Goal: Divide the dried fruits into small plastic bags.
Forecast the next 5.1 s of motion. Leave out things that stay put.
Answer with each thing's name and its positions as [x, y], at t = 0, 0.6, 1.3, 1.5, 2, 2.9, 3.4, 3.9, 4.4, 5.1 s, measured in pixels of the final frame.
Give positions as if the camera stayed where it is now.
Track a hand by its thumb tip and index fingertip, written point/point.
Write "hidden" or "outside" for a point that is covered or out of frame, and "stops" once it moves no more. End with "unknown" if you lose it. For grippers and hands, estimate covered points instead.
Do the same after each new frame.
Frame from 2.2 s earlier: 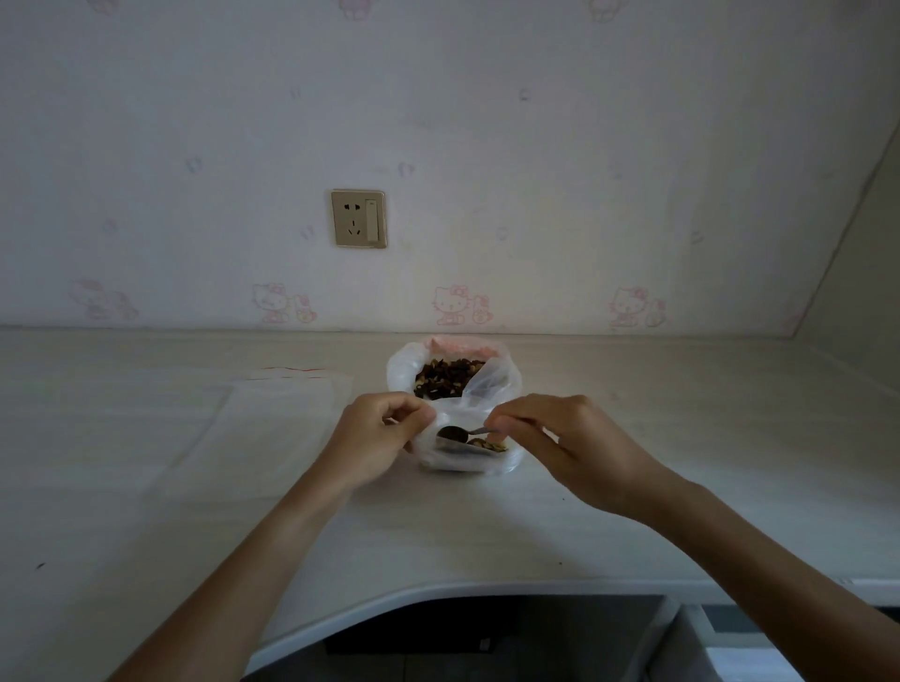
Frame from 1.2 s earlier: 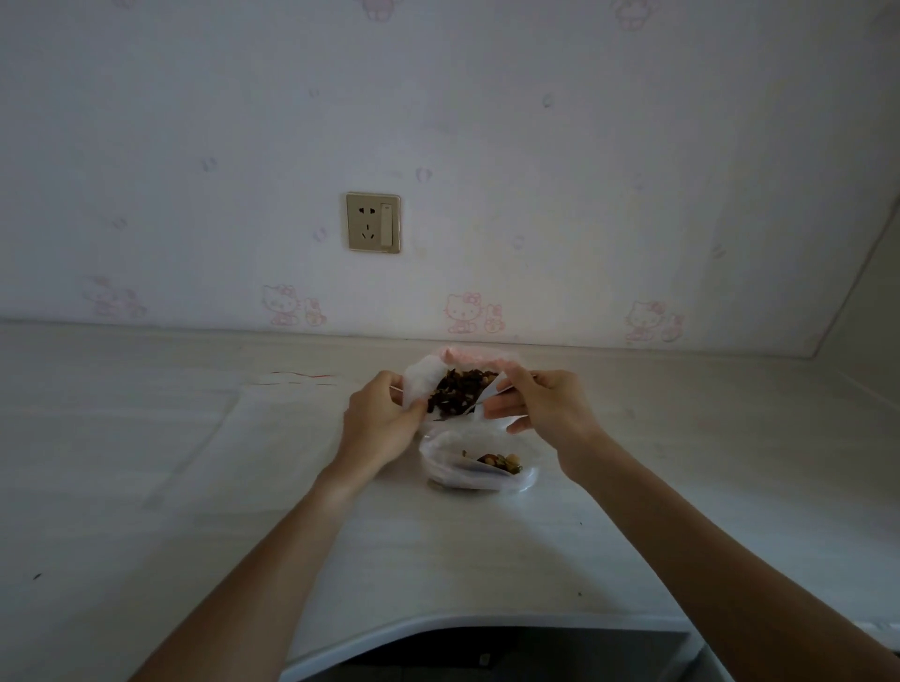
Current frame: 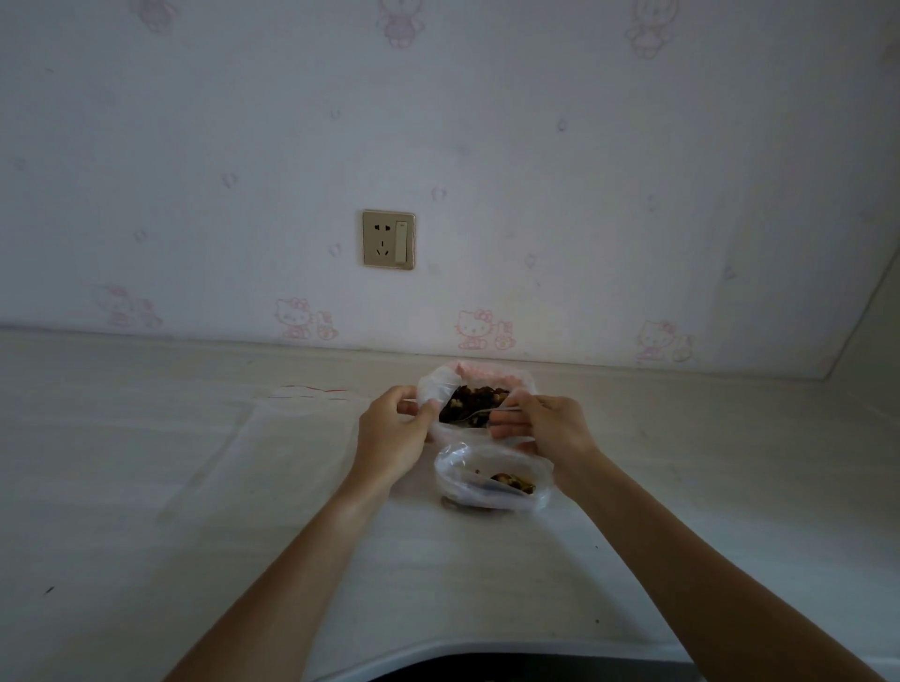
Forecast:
small metal spoon: [498, 409] [527, 404] [535, 448] [518, 454] [532, 440] [501, 403] [487, 408] [491, 405] [518, 404] [558, 457]
left hand: [432, 398]/[428, 396] [428, 394]/[408, 400] [469, 441]/[466, 444] [473, 438]/[473, 446] [463, 431]/[459, 441] [428, 401]/[424, 412] [427, 396]/[430, 402] [426, 396]/[432, 401] [429, 386]/[419, 389] [474, 450]/[468, 458]
right hand: [518, 399]/[500, 415] [558, 383]/[536, 401] [581, 405]/[557, 432] [553, 419]/[531, 444] [582, 403]/[555, 429] [511, 390]/[492, 409] [510, 399]/[495, 405] [522, 400]/[502, 405] [567, 395]/[542, 399] [606, 427]/[579, 445]

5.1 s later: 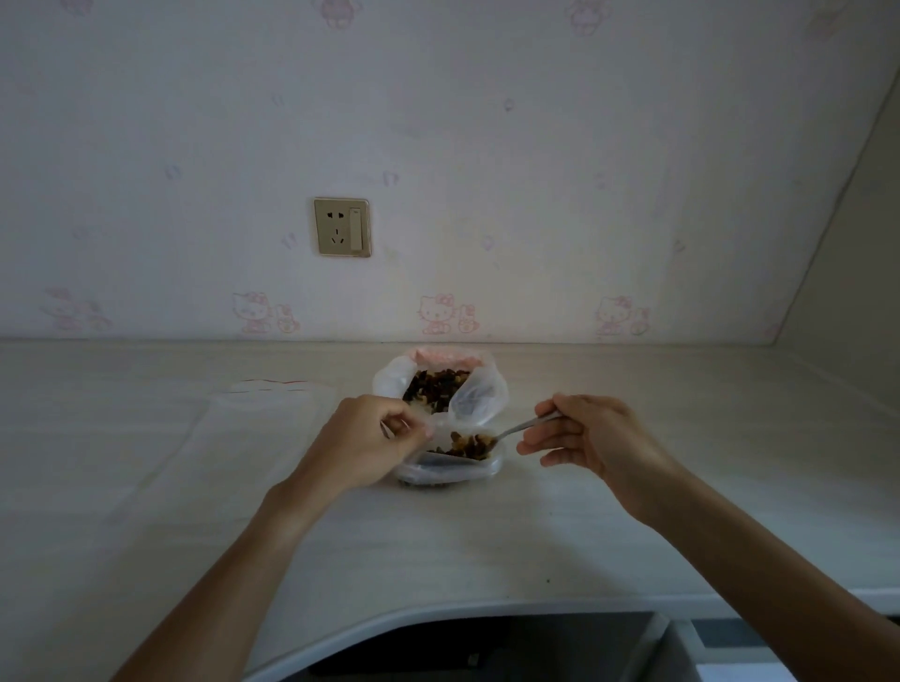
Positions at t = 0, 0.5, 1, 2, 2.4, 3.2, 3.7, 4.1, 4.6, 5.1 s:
small metal spoon: [513, 430] [508, 438] [497, 404] [449, 390] [456, 386] [459, 383] [492, 375] [501, 418] [479, 426] [478, 375]
left hand: [432, 430]/[426, 438] [435, 430]/[433, 434] [411, 394]/[397, 422] [397, 363]/[385, 386] [394, 367]/[381, 392] [391, 367]/[383, 394] [402, 363]/[379, 370] [415, 415]/[391, 461] [414, 425]/[410, 447] [399, 367]/[364, 404]
right hand: [558, 398]/[533, 417] [539, 428]/[523, 442] [550, 374]/[522, 393] [476, 374]/[462, 386] [486, 376]/[469, 382] [491, 377]/[471, 382] [539, 359]/[515, 369] [551, 385]/[525, 405] [517, 397]/[490, 414] [524, 349]/[502, 367]

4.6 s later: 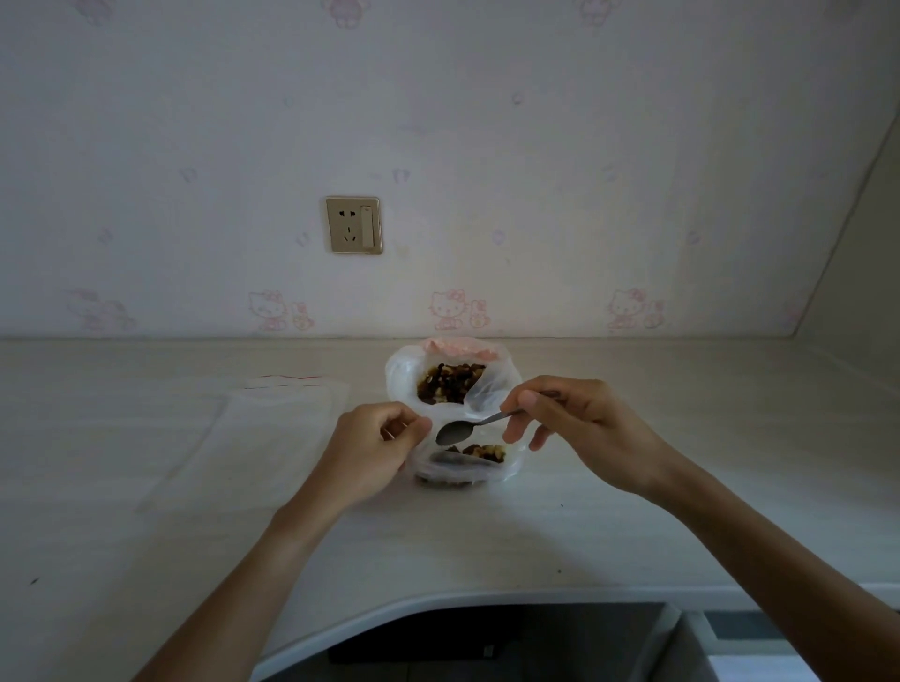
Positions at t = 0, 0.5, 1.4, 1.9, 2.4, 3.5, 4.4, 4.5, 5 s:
small metal spoon: [489, 419] [489, 369] [464, 387] [467, 382] [477, 379] [506, 422] [498, 392] [496, 385] [478, 375]
left hand: [426, 419]/[423, 440] [411, 362]/[378, 399] [422, 405]/[411, 391] [422, 401]/[416, 386] [419, 396]/[411, 380] [428, 425]/[428, 443] [416, 415]/[414, 433] [409, 402]/[403, 422] [414, 353]/[390, 363]
right hand: [527, 391]/[501, 407] [534, 343]/[513, 362] [491, 370]/[475, 384] [485, 372]/[474, 379] [506, 366]/[490, 376] [549, 386]/[524, 408] [544, 361]/[518, 380] [546, 356]/[520, 374] [504, 345]/[488, 368]

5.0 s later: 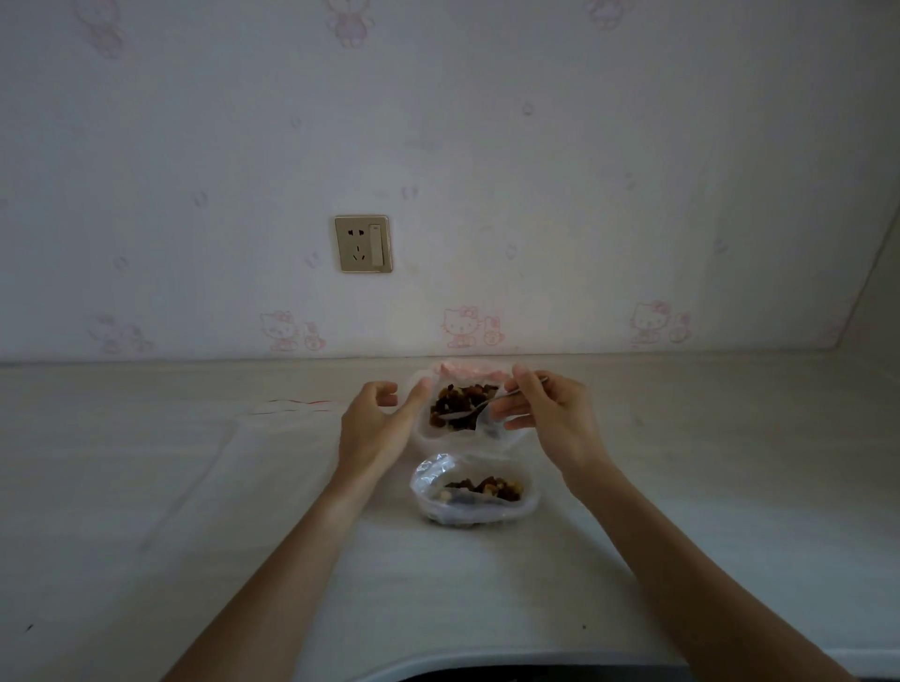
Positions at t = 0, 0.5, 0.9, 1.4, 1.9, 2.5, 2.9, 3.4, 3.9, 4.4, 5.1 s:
small metal spoon: [492, 401] [506, 416] [501, 413] [497, 415] [491, 413] [504, 405] [514, 395] [536, 464] [520, 464] [505, 401] [513, 409]
left hand: [424, 377]/[399, 387] [449, 438]/[417, 405] [459, 449]/[425, 410] [437, 424]/[423, 406] [428, 410]/[426, 399] [425, 401]/[418, 394] [411, 411]/[398, 428] [440, 457]/[449, 469] [432, 452]/[439, 462] [411, 390]/[383, 401] [418, 399]/[410, 422]
right hand: [520, 368]/[503, 392] [526, 370]/[518, 401] [519, 375]/[510, 402] [508, 395]/[491, 414] [515, 398]/[493, 414] [537, 380]/[515, 397] [555, 368]/[528, 388] [576, 423]/[550, 449] [560, 440]/[536, 455] [556, 364]/[528, 393] [526, 380]/[509, 408]

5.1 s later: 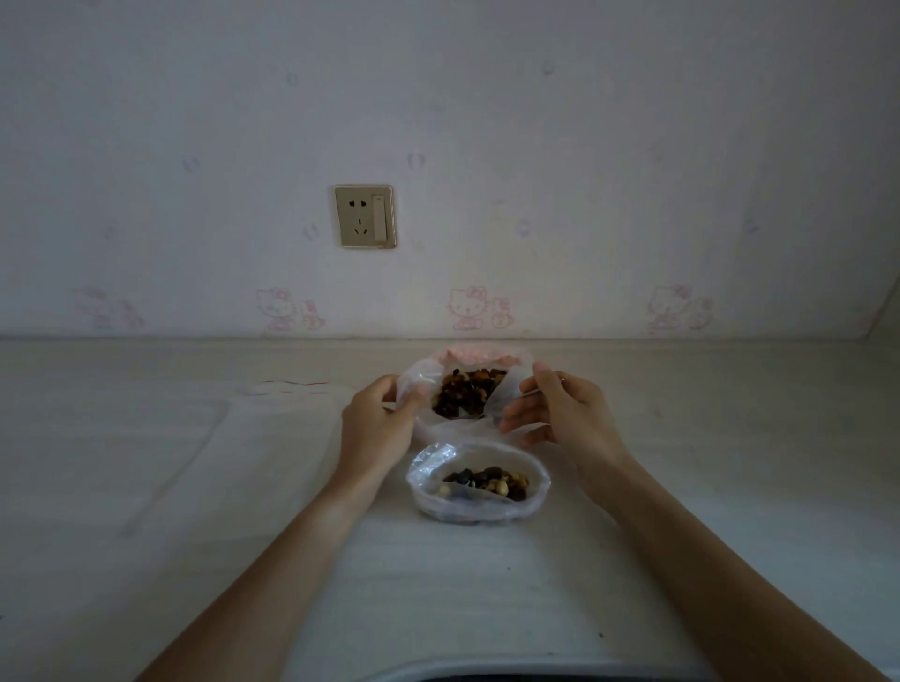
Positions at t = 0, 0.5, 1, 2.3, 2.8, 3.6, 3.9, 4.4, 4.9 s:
small metal spoon: [523, 395] [508, 401] [486, 393] [601, 487] [583, 532] [502, 453] [506, 469] stops
small clear zip bag with dried fruit: [478, 482] [478, 482] [478, 482] [478, 481] [477, 482] [478, 480] [482, 476] [490, 479] [489, 466]
left hand: [421, 382]/[412, 406] [426, 380]/[420, 401] [428, 380]/[422, 402] [436, 438]/[433, 467] [433, 450]/[439, 471] [416, 428]/[406, 500] [418, 443]/[423, 492] [473, 463]/[454, 484] [451, 454]/[446, 470]
right hand: [538, 364]/[519, 394] [530, 378]/[511, 403] [511, 377]/[497, 390] [614, 393]/[585, 420] [586, 408]/[556, 420] [539, 419]/[567, 403] [552, 473]/[549, 496] [527, 485]/[528, 482] [535, 436]/[535, 469]

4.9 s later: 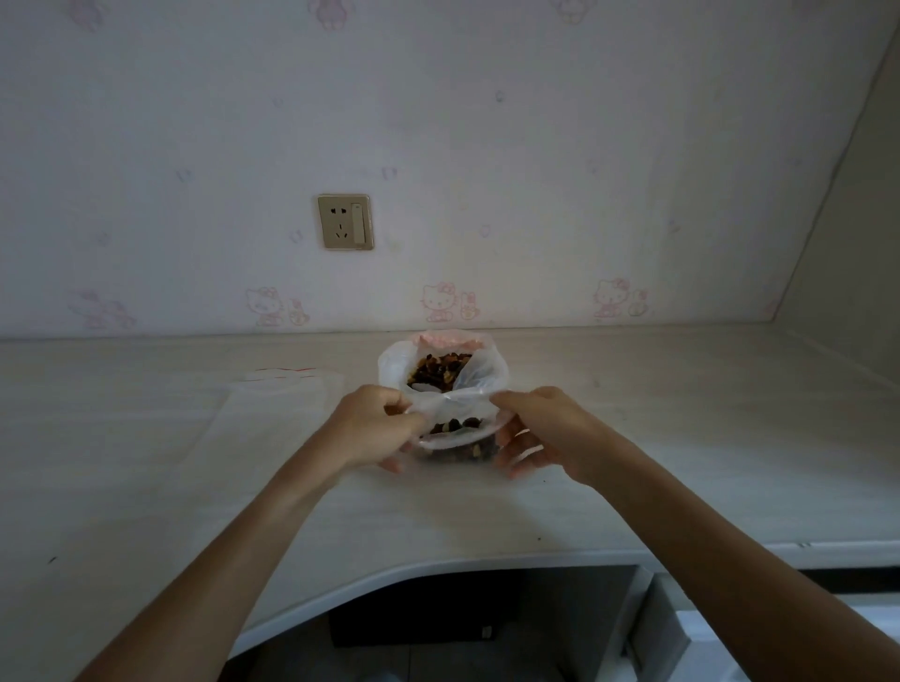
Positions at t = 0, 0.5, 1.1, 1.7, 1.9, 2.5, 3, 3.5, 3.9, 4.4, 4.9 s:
small clear zip bag with dried fruit: [457, 429] [461, 419] [460, 424] [464, 424] [464, 416] [469, 413] [456, 417] [465, 411] [445, 416] [466, 399] [466, 401]
left hand: [425, 417]/[421, 430] [437, 409]/[441, 411] [423, 402]/[422, 415] [429, 403]/[416, 393] [406, 394]/[407, 397] [447, 377]/[452, 383] [403, 383]/[404, 385] [437, 360]/[452, 359] [447, 360]/[442, 360] [399, 354]/[405, 349] [457, 324]/[450, 339]
right hand: [491, 400]/[492, 426] [500, 385]/[498, 405] [496, 406]/[490, 415] [513, 400]/[518, 393] [510, 381]/[510, 376] [510, 371]/[506, 387] [517, 394]/[526, 392] [508, 370]/[489, 368] [478, 384]/[470, 385] [528, 356]/[512, 349] [487, 343]/[489, 354]

